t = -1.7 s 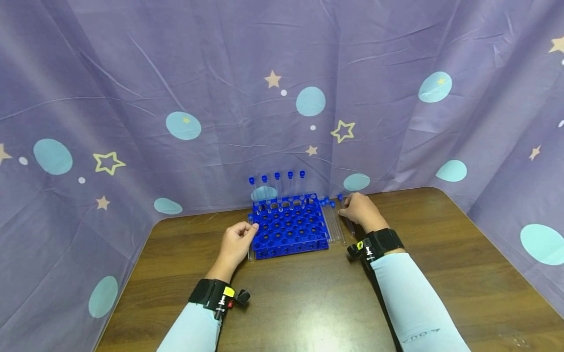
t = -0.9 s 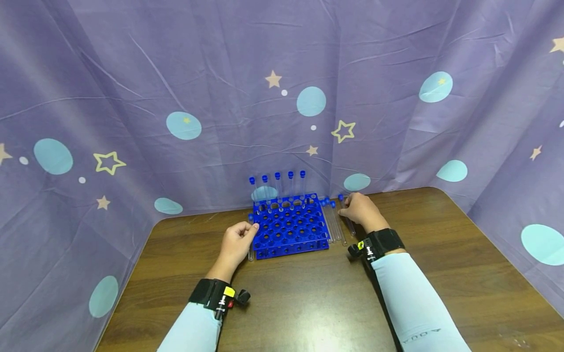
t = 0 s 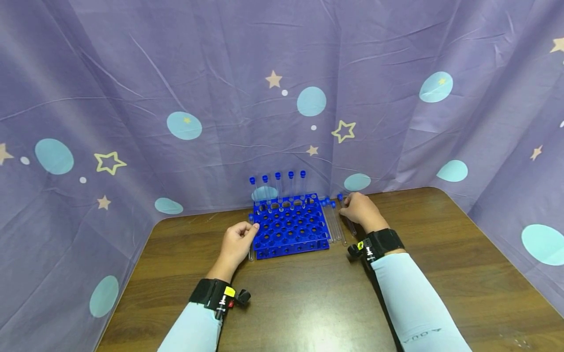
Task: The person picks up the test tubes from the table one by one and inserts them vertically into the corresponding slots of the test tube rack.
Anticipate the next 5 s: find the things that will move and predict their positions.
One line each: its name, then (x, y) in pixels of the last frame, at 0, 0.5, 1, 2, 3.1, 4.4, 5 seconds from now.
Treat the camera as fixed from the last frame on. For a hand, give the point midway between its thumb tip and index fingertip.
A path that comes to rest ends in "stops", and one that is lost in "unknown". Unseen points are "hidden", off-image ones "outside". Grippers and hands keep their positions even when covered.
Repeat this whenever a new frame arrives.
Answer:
clear test tube with blue cap: (347, 215) (347, 211) (347, 203) (344, 191) (344, 186) (321, 178) (313, 188)
right hand: (337, 210) (336, 202) (337, 193) (339, 182) (339, 180) (315, 170) (307, 181)

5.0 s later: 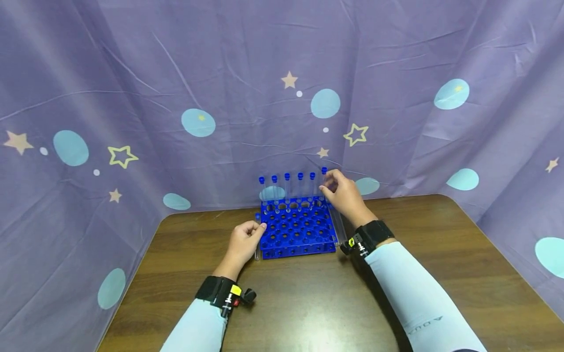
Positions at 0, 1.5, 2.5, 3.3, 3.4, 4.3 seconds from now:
right hand: (316, 183) (329, 186) (317, 209) stops

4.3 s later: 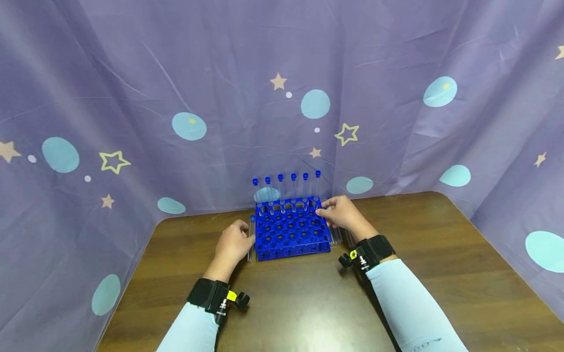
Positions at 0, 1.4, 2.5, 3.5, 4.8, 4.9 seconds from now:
clear test tube with blue cap: (251, 240) (248, 239) (239, 218) (250, 194) (258, 209) (258, 210)
left hand: (244, 232) (243, 235) (232, 214) (243, 191) (252, 206) (253, 207)

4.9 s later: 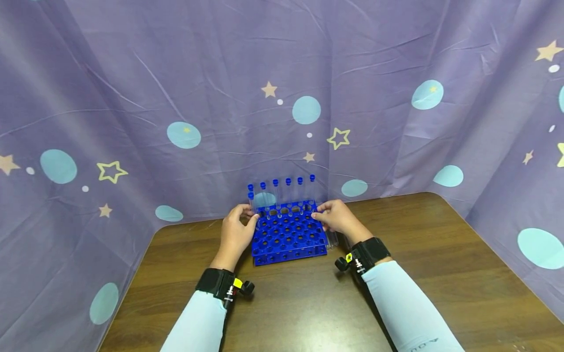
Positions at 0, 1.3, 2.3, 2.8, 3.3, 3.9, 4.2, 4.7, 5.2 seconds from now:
left hand: (249, 212) (249, 215) (244, 234) (243, 233) (247, 236) stops

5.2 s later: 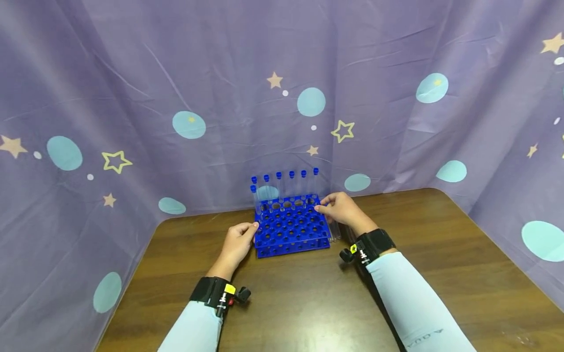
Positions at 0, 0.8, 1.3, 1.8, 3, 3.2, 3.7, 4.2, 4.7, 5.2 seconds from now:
clear test tube with blue cap: hidden (346, 225) (347, 224) (348, 223) (349, 208) (348, 198) (331, 180) (283, 183) (270, 190) (270, 199)
right hand: (311, 207) (339, 210) (339, 216) (337, 216) (338, 199) (337, 187) (322, 167) (276, 173) (261, 180) (262, 190)

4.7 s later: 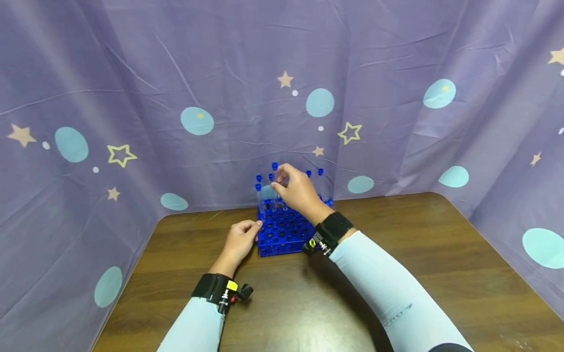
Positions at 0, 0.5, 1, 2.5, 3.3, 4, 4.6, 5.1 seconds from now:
clear test tube with blue cap: (275, 189) (274, 199) (273, 203) stops
right hand: (267, 179) (266, 189) (266, 194) (300, 196) (334, 196) (328, 207) stops

